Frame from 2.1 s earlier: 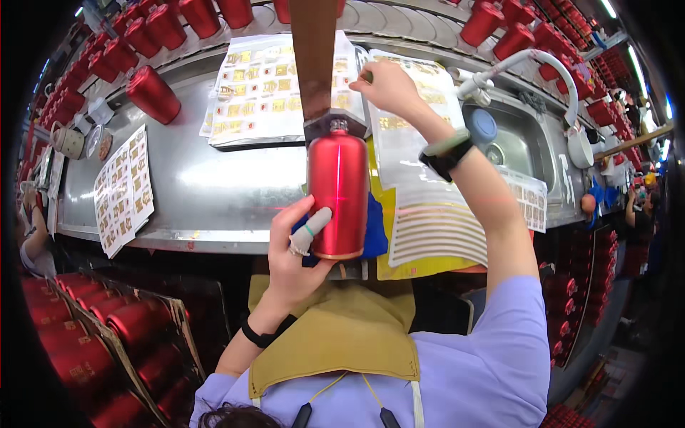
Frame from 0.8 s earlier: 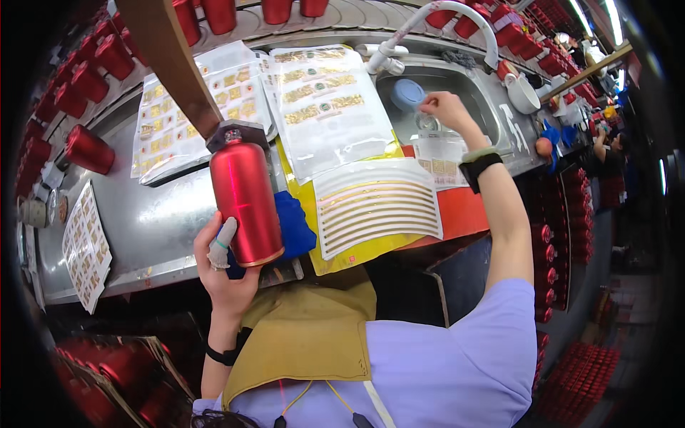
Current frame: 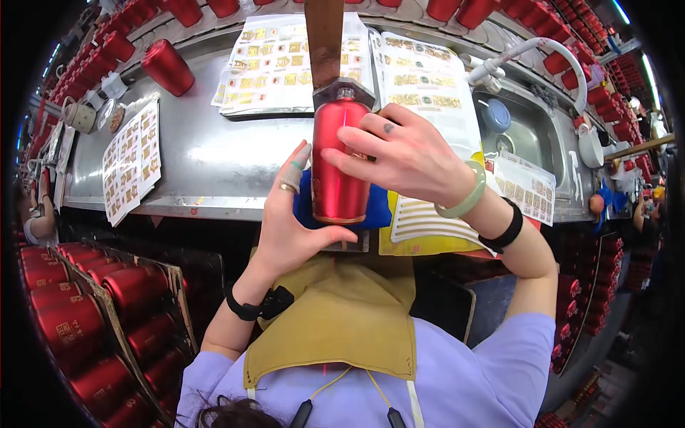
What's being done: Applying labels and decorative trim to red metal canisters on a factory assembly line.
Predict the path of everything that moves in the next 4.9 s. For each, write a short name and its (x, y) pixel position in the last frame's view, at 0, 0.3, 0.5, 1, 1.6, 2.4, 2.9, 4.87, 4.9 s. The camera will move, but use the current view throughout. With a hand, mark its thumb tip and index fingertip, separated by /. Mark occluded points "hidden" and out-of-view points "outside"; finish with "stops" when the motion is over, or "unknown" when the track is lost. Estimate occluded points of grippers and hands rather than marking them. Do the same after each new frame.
gold label decal: (420, 136) (354, 148) (352, 153) (343, 144) stops
dark scraper card: hidden (404, 130) (383, 137) (382, 137) (393, 152) (389, 143) (402, 158) (384, 135) (384, 135)
left hand: (348, 221)/(307, 143) (345, 158)/(323, 128) (349, 165)/(324, 125) (347, 165)/(325, 124) (329, 155)/(308, 124) (352, 168)/(324, 123) (333, 156)/(319, 123) (348, 165)/(321, 123) (348, 165)/(321, 122)
right hand: (369, 164)/(360, 162) (369, 128)/(371, 100) (341, 134)/(367, 110) (340, 130)/(365, 109) (356, 126)/(370, 111) (347, 134)/(369, 113) (413, 141)/(405, 125) (348, 135)/(367, 131) (349, 135)/(367, 131)

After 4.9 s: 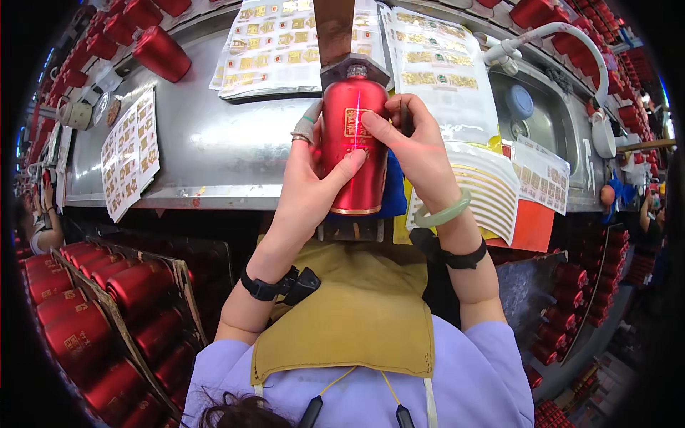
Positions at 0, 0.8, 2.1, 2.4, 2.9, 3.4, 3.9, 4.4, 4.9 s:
red metal canister: (355, 144) (354, 148) (352, 151) (322, 144) (458, 230) (530, 347) (527, 357) (532, 362) hidden
gold label decal: (359, 127) hidden hidden (350, 177) hidden hidden hidden hidden hidden
dark scraper card: (402, 118) hidden hidden (365, 27) (522, 263) hidden hidden hidden hidden
left hand: (363, 151)/(332, 103) (306, 141)/(295, 111) (279, 116)/(319, 114) (329, 126)/(326, 114) (446, 282)/(484, 198) (417, 169)/(432, 133) (423, 195)/(444, 162) (394, 190)/(404, 154) (384, 204)/(393, 164)
right hand: (364, 117)/(383, 112) (363, 148)/(345, 132) (365, 140)/(352, 130) (352, 43)/(368, 15) (517, 259)/(514, 249) (534, 357)/(533, 358) (536, 367)/(534, 370) (550, 274)/(556, 263) (557, 260)/(560, 255)

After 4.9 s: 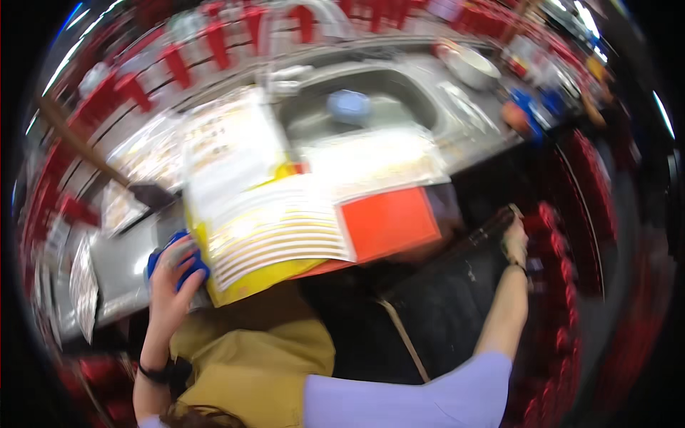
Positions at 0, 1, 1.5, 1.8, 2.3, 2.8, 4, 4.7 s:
red metal canister: (77, 211) (81, 217) (85, 229) (87, 231) (95, 257) (103, 263) (96, 261) (96, 261)
red metal canister: hidden (207, 20) (259, 34) (262, 31) (293, 38) (111, 133) (80, 243) (81, 243)
red metal canister: hidden hidden hidden hidden hidden (129, 109) (82, 215) (82, 215)
left hand: (191, 278)/(183, 244) (77, 203)/(63, 209) (79, 214)/(65, 224) (84, 220)/(68, 224) (101, 256)/(78, 251) (114, 268)/(92, 248) (87, 236)/(75, 234) (87, 236)/(76, 233)
right hand: (509, 219)/(511, 212) (224, 41)/(198, 35) (253, 16)/(242, 7) (245, 17)/(225, 12) (265, 12)/(270, 10) (107, 104)/(107, 103) (115, 92)/(115, 88) (128, 80)/(132, 78)

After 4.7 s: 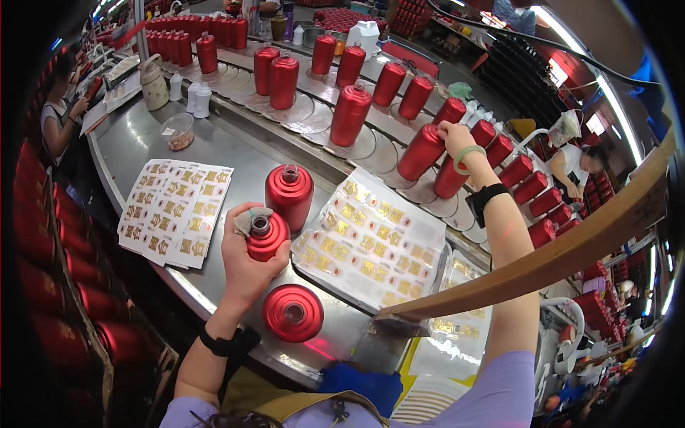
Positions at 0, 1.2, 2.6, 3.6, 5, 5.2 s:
dark scraper card: hidden hidden hidden (465, 388) (404, 403) (441, 385)
red metal canister: (422, 152) (281, 157) (291, 152) stops
red metal canister: (452, 175) (321, 169) (330, 164) stops
red metal canister: hidden hidden (424, 156) (387, 402) (383, 368) (385, 368)
left hand: (285, 245)/(269, 217) (283, 244)/(260, 214) (281, 244)/(266, 214) (402, 413)/(397, 362) (387, 345)/(385, 319) (401, 361)/(391, 320)
right hand: (438, 131)/(439, 132) (297, 149)/(291, 137) (441, 134)/(446, 132) (446, 378)/(464, 357) (381, 402)/(414, 369) (419, 380)/(426, 364)

